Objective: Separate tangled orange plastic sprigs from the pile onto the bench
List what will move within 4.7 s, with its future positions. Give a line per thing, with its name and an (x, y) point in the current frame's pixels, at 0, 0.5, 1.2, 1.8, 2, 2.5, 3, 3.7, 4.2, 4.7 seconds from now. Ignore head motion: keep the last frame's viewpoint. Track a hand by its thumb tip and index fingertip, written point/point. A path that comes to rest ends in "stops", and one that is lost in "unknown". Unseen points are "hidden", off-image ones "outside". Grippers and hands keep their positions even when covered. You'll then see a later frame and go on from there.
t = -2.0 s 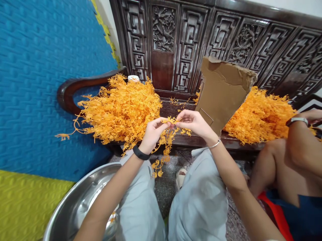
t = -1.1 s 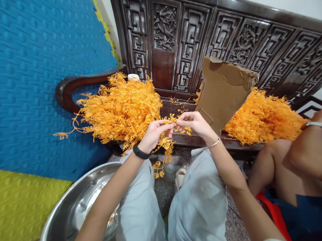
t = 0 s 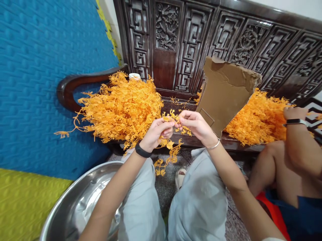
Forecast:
left hand: (176, 123)/(176, 128) (169, 122)/(169, 127) (182, 127)/(184, 134) (176, 122)/(178, 129) (178, 122)/(180, 129) (180, 125)/(180, 134) (181, 131)/(180, 136) (179, 128)/(175, 134) (178, 131)/(179, 139) (173, 131)/(167, 140)
right hand: (179, 121)/(181, 123) (176, 115)/(178, 120) (187, 118)/(189, 117) (190, 122)/(190, 123) (191, 122)/(191, 123) (191, 111)/(189, 114) (180, 128)/(180, 129) (177, 127)/(179, 126) (180, 126)/(182, 129) (176, 126)/(177, 129)

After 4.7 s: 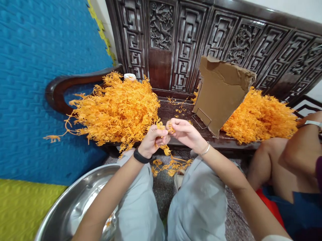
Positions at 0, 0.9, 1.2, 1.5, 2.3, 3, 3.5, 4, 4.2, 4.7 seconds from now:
orange plastic sprig: (167, 151) (164, 152) (169, 149) (170, 145) (164, 149) (162, 150) (161, 153) (162, 154) (163, 152) (165, 149)
left hand: (169, 132)/(163, 142) (164, 138)/(153, 147) (164, 121)/(159, 134) (169, 120)/(167, 129) (181, 131)/(176, 140) (179, 133)/(174, 141) (178, 135)/(172, 142) (180, 139)/(172, 144) (182, 135)/(176, 142) (179, 128)/(177, 131)
right hand: (172, 127)/(173, 130) (174, 127)/(175, 132) (176, 112)/(179, 121) (183, 104)/(181, 108) unknown

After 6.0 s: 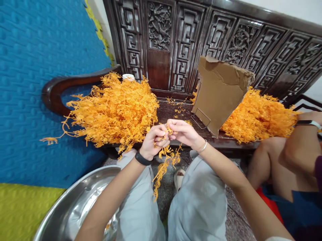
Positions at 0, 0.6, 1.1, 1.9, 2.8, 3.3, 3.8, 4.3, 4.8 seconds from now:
orange plastic sprig: (166, 154) (163, 154) (160, 153) (164, 148) (166, 148) (170, 142) (171, 142) (170, 141) (164, 148)
left hand: (166, 134)/(166, 137) (164, 137)/(164, 141) (157, 130)/(152, 142) (166, 120)/(168, 125) (167, 122)/(170, 128) (172, 127)/(176, 121) (175, 129)/(176, 120) (173, 126)/(173, 122) (175, 128)/(172, 127)
right hand: (169, 126)/(172, 131) (169, 130)/(172, 134) (173, 126)/(176, 131) (179, 113)/(179, 114) (188, 119)/(189, 120) (185, 113)/(186, 122) (175, 128)/(177, 131) (174, 129)/(177, 128) (174, 125)/(175, 126)

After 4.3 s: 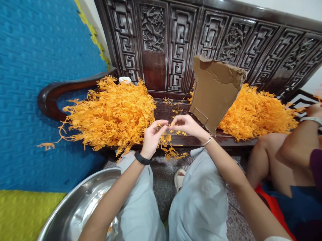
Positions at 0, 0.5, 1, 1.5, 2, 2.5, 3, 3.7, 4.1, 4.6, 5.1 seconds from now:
orange plastic sprig: (166, 142) (160, 149) (159, 149) (158, 148) (160, 141) (162, 138) (161, 140) (157, 140) (158, 140) (172, 141) (168, 142)
left hand: (168, 127)/(169, 123) (171, 129)/(168, 127) (171, 129)/(169, 131) (171, 129)/(166, 126) (180, 114)/(178, 120) (176, 114)/(175, 112) (175, 115)/(174, 113) (175, 116)/(173, 120) (174, 117)/(171, 122) (171, 117)/(170, 118) (166, 116)/(167, 118)
right hand: (169, 129)/(172, 129) (169, 125)/(170, 126) (167, 124)/(170, 126) (166, 130)/(165, 128) (176, 113)/(176, 112) (175, 114)/(174, 110) (174, 115)/(172, 102) (175, 115)/(176, 115) (176, 116)/(176, 118) (174, 115)/(178, 117) (185, 105)/(186, 106)

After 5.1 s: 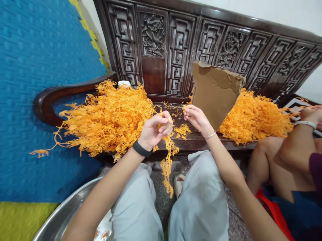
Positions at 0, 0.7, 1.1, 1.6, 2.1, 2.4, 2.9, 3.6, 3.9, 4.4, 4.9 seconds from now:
orange plastic sprig: (169, 149) (168, 142) (170, 139) (167, 140) (170, 139) (160, 142) (155, 144) (156, 144) (158, 143) (157, 143) (155, 144)
left hand: (168, 121)/(169, 124) (174, 117)/(177, 116) (171, 115)/(175, 112) (163, 110)/(172, 107) (169, 112)/(177, 108) (173, 118)/(172, 121) (174, 128)/(169, 126) (175, 122)/(172, 125) (178, 124)/(173, 124) (176, 121)/(172, 125) (175, 126)/(171, 124)
right hand: (185, 110)/(187, 111) (182, 125)/(183, 125) (182, 124)/(183, 125) (181, 117)/(183, 126) (172, 127)/(175, 126) (172, 126)/(179, 125) (174, 124)/(178, 119) (174, 122)/(177, 114) (176, 120)/(179, 113) (176, 122)/(177, 113) (175, 122)/(175, 114)

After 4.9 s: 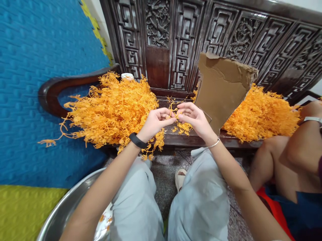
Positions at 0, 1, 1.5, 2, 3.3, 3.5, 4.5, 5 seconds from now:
orange plastic sprig: (158, 138) (156, 140) (156, 140) (157, 141) (159, 141) (159, 141) (172, 154) (171, 149)
left hand: (179, 120)/(174, 119) (179, 121)/(176, 125) (176, 123)/(175, 123) (176, 123)/(176, 122) (174, 120)/(173, 122) (174, 120)/(172, 121) (181, 141)/(177, 141) (178, 139)/(177, 143)
right hand: (179, 117)/(179, 108) (179, 119)/(182, 119) (177, 122)/(175, 118) (179, 125)/(177, 121) (176, 118)/(181, 116) (175, 119)/(180, 119) (186, 141)/(182, 136) (187, 142)/(183, 137)

